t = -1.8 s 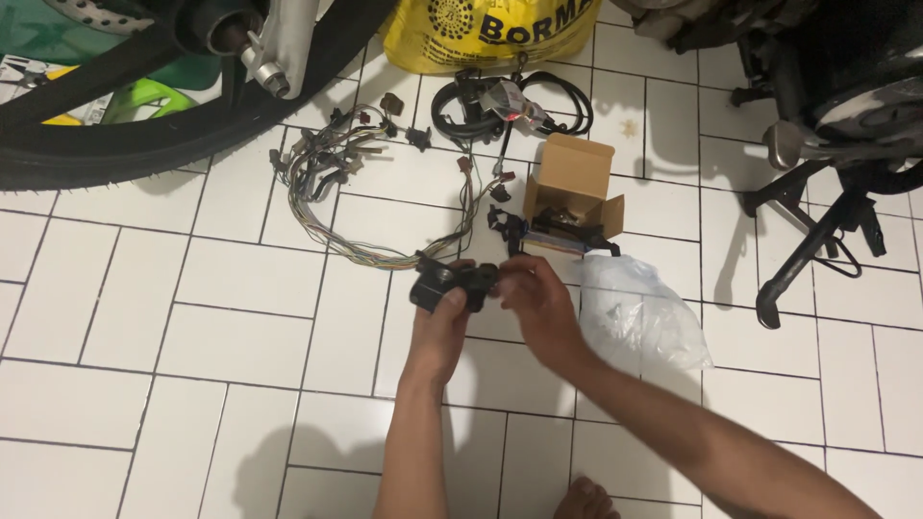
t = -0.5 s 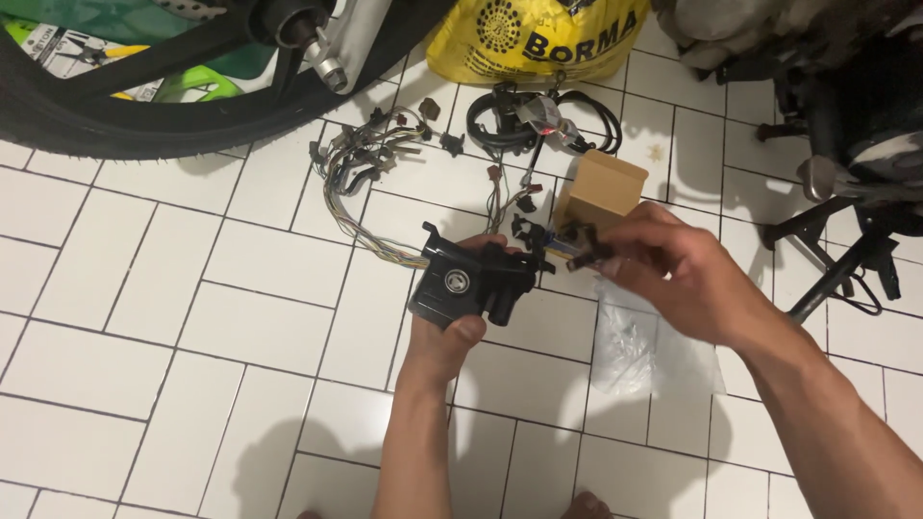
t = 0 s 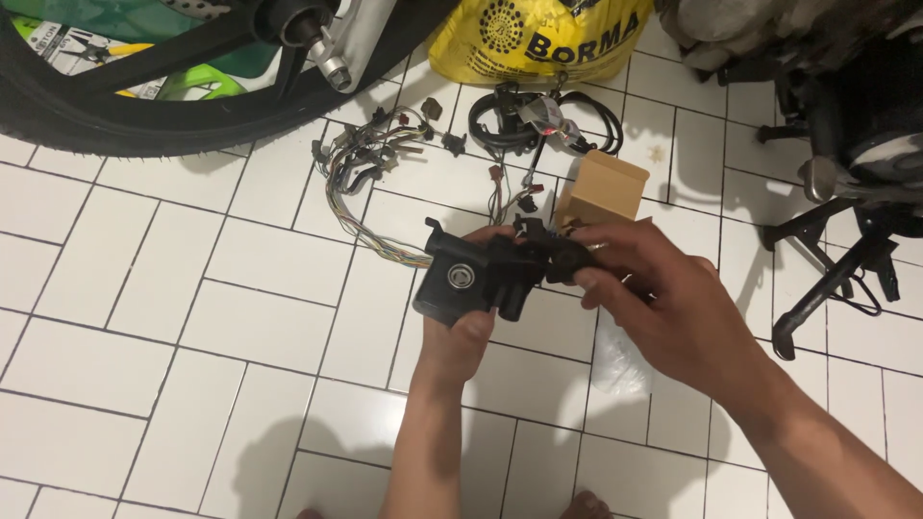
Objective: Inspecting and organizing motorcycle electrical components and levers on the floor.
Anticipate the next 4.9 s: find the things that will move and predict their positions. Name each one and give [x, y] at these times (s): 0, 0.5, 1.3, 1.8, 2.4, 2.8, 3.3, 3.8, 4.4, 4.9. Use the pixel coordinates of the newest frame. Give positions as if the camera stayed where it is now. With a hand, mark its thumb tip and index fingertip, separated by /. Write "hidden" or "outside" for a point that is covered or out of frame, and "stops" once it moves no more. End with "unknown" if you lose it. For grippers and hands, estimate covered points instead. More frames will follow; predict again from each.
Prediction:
black brake master cylinder: [473, 278] [490, 281] [531, 304] [536, 311] [526, 300] [534, 297] [548, 299] [536, 293] [511, 272] [521, 277]
black brake lever: [577, 264] [562, 263] [588, 273] [587, 275] [577, 266] [586, 268] [595, 275] [596, 301] [575, 258] [588, 263]
left hand: [483, 318]/[499, 230] [523, 323]/[513, 236] [581, 365]/[544, 241] [590, 364]/[552, 250] [578, 355]/[540, 232] [584, 356]/[539, 215] [592, 358]/[565, 242] [577, 344]/[564, 251] [553, 295]/[525, 226] [567, 313]/[538, 224]
right hand: [588, 280]/[581, 235] [583, 281]/[569, 250] [608, 292]/[589, 260] [613, 302]/[589, 259] [609, 289]/[576, 253] [618, 293]/[585, 257] [624, 293]/[595, 263] [619, 307]/[580, 268] [591, 278]/[581, 238] [602, 284]/[595, 254]

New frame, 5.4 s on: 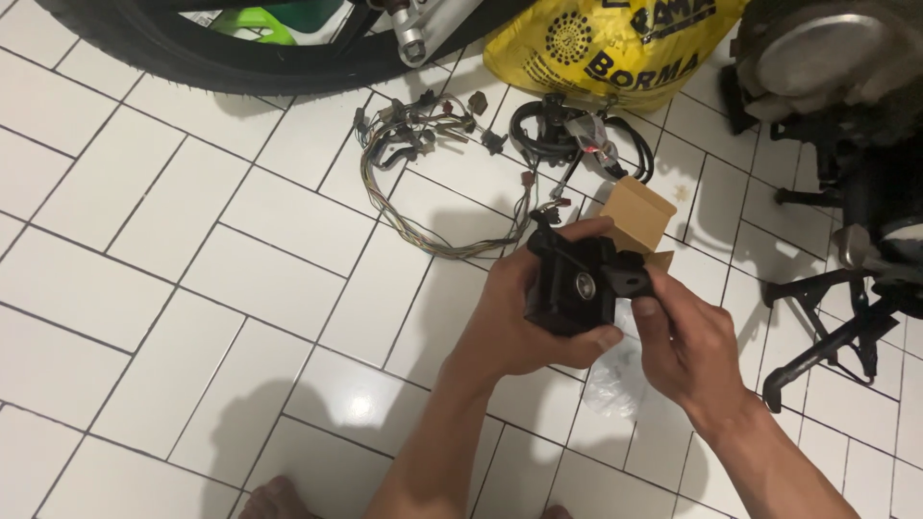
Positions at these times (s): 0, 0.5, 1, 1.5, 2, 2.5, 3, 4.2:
black brake master cylinder: [568, 283] [576, 276] [593, 262] [617, 288] [616, 284] [606, 263] [628, 291] [667, 321]
black brake lever: [632, 278] [649, 270] [665, 256] [687, 272] [687, 268] [680, 255] [700, 273] [738, 284]
left hand: [609, 341]/[602, 228] [619, 331]/[609, 228] [643, 312]/[621, 211] [673, 352]/[641, 218] [670, 347]/[643, 233] [668, 307]/[637, 216] [691, 358]/[653, 240] [741, 400]/[683, 227]
right hand: [642, 295]/[633, 267] [663, 284]/[653, 255] [676, 275]/[677, 235] [695, 286]/[689, 251] [695, 277]/[688, 245] [690, 269]/[686, 239] [708, 283]/[702, 254] [736, 295]/[724, 261]

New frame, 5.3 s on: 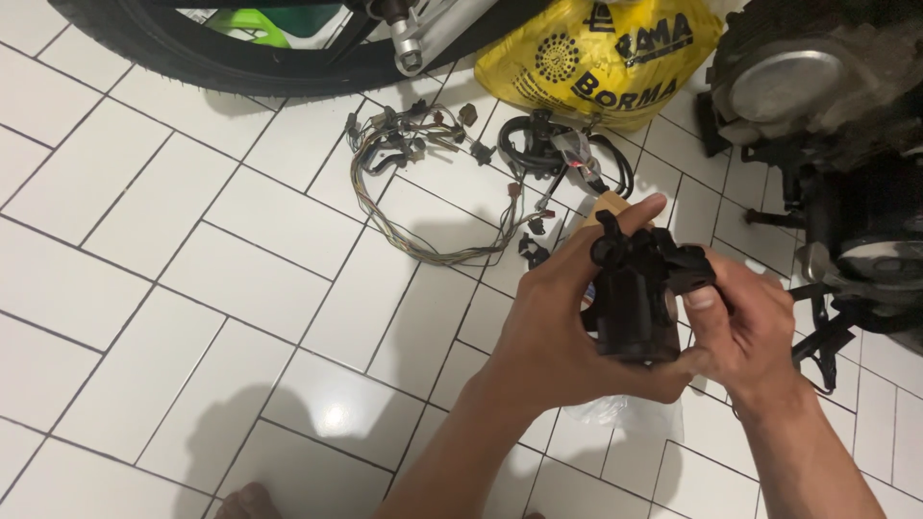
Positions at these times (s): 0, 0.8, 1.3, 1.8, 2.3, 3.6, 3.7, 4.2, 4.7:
black brake master cylinder: [633, 296] [624, 289] [577, 256] [555, 248] [539, 247] [528, 256] [523, 255] [501, 256] [470, 243]
black brake lever: [692, 268] [685, 263] [649, 241] [631, 241] [614, 244] [588, 247] [583, 245] [565, 199] [578, 194]
left hand: [688, 367]/[647, 214] [684, 361]/[644, 211] [635, 291]/[616, 214] [606, 261]/[594, 216] [586, 252]/[576, 218] [538, 241]/[559, 246] [531, 237]/[558, 249] [466, 226]/[517, 239] [481, 228]/[486, 205]
right hand: [691, 284]/[682, 255] [682, 278]/[675, 250] [664, 259]/[660, 234] [653, 254]/[651, 234] [632, 254]/[634, 240] [595, 260]/[598, 271] [597, 263]/[600, 272] [750, 143]/[720, 132] [682, 180]/[676, 153]

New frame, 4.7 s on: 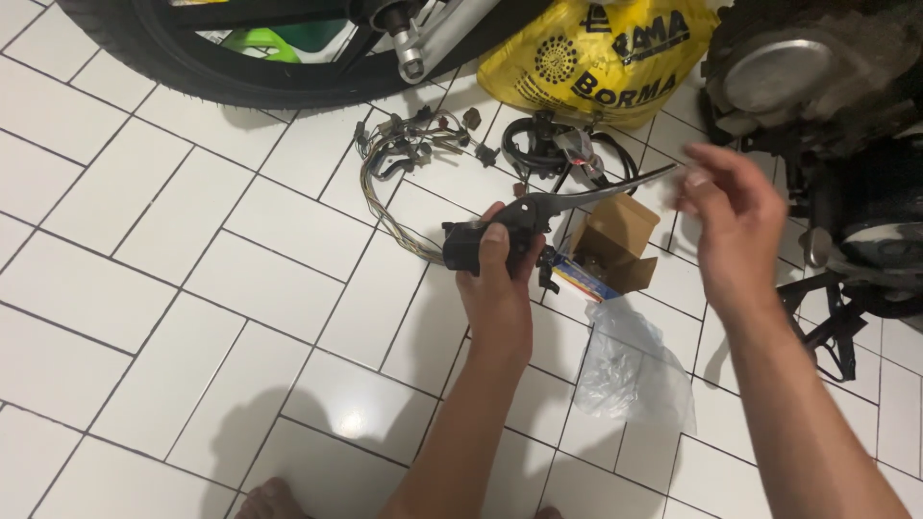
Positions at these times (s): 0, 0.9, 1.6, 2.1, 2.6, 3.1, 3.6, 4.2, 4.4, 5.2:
black brake master cylinder: [483, 245] [497, 234] [502, 235] [498, 235] [504, 240] [506, 241] [506, 249] [495, 245] [496, 247] [502, 252]
black brake lever: [588, 195] [607, 226] [599, 234] [603, 235] [602, 239] [588, 238] [690, 203] [643, 229] [643, 231] [629, 228]
left hand: [492, 229]/[499, 208] [531, 227]/[526, 206] [537, 227]/[532, 211] [533, 226]/[528, 210] [542, 235]/[535, 213] [544, 242]/[526, 206] [524, 261]/[526, 209] [513, 251]/[511, 211] [515, 252]/[513, 213] [501, 250]/[529, 221]
right hand: [695, 178]/[689, 151] [667, 230]/[662, 207] [645, 285]/[615, 269] [673, 261]/[648, 230] [639, 247]/[632, 227] [591, 259]/[589, 228] [687, 215]/[682, 204] [658, 225]/[640, 198] [653, 238]/[639, 196] [635, 228]/[627, 217]

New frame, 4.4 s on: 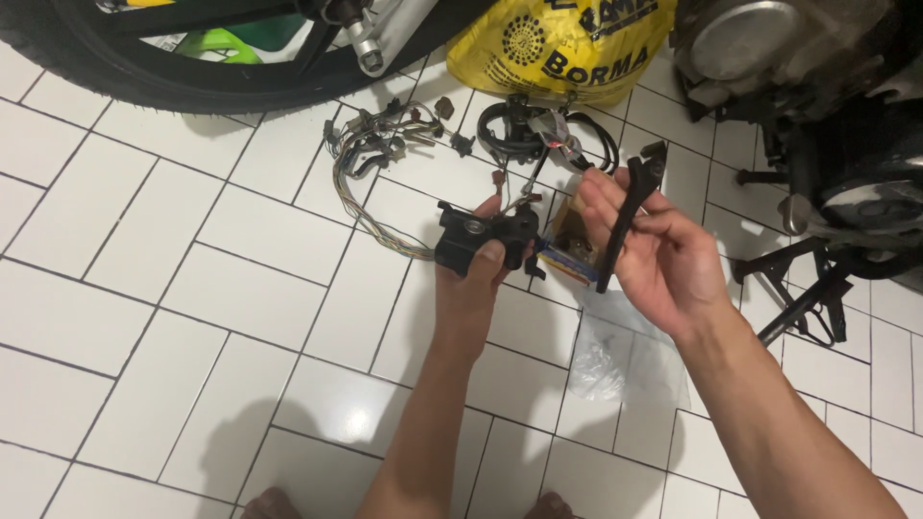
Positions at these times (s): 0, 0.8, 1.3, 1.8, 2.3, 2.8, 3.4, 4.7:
black brake master cylinder: [482, 241] [487, 245] [487, 248] [490, 252] [509, 273] [495, 272] [513, 276] [512, 281]
black brake lever: [629, 213] [615, 211] [611, 214] [648, 225] [632, 250] [669, 226] [677, 221] [651, 208]
left hand: [500, 244]/[497, 204] [484, 243]/[513, 212] [478, 241]/[515, 215] [480, 244]/[522, 213] [480, 282]/[537, 219] [461, 283]/[541, 219] [490, 290]/[556, 227] [493, 291]/[551, 235]
right hand: [639, 219]/[622, 177] [621, 210]/[613, 200] [613, 215]/[596, 202] [591, 255]/[627, 238] [564, 315]/[610, 271] [734, 169]/[689, 216] [757, 163]/[695, 229] [665, 198]/[649, 199]

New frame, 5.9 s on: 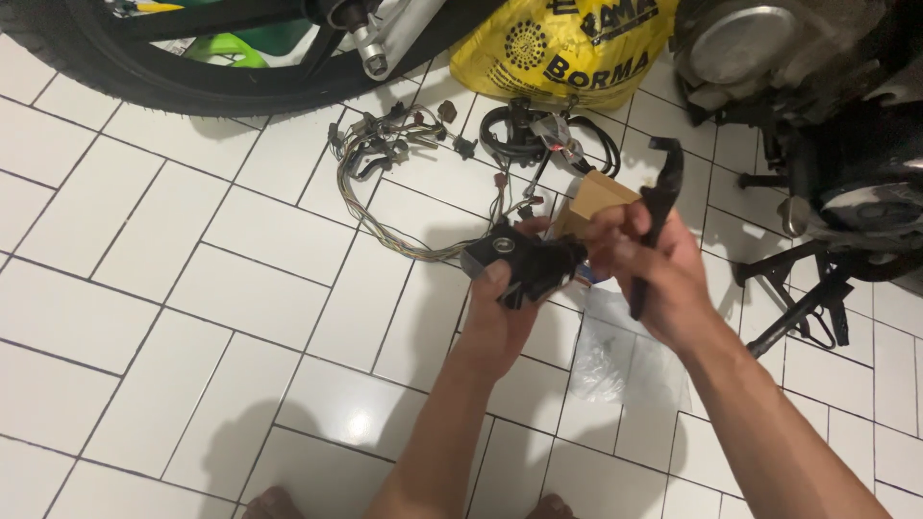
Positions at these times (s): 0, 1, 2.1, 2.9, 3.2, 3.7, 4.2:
black brake master cylinder: [519, 264] [533, 267] [552, 272] [529, 339] [557, 394] [571, 413] [569, 430]
black brake lever: [655, 219] [628, 243] [584, 295] [617, 331] [671, 455] [580, 436] [578, 449]
left hand: [502, 266]/[543, 224] [575, 279]/[538, 243] [515, 281]/[515, 276] [531, 317]/[535, 324] [585, 386]/[570, 360] [606, 412]/[581, 371] [609, 420]/[592, 421]
right hand: [622, 248]/[636, 225] [650, 199]/[625, 232] [572, 286]/[554, 262] [631, 321]/[609, 340] [675, 444]/[671, 427] [612, 411]/[606, 377] [616, 368]/[608, 358]

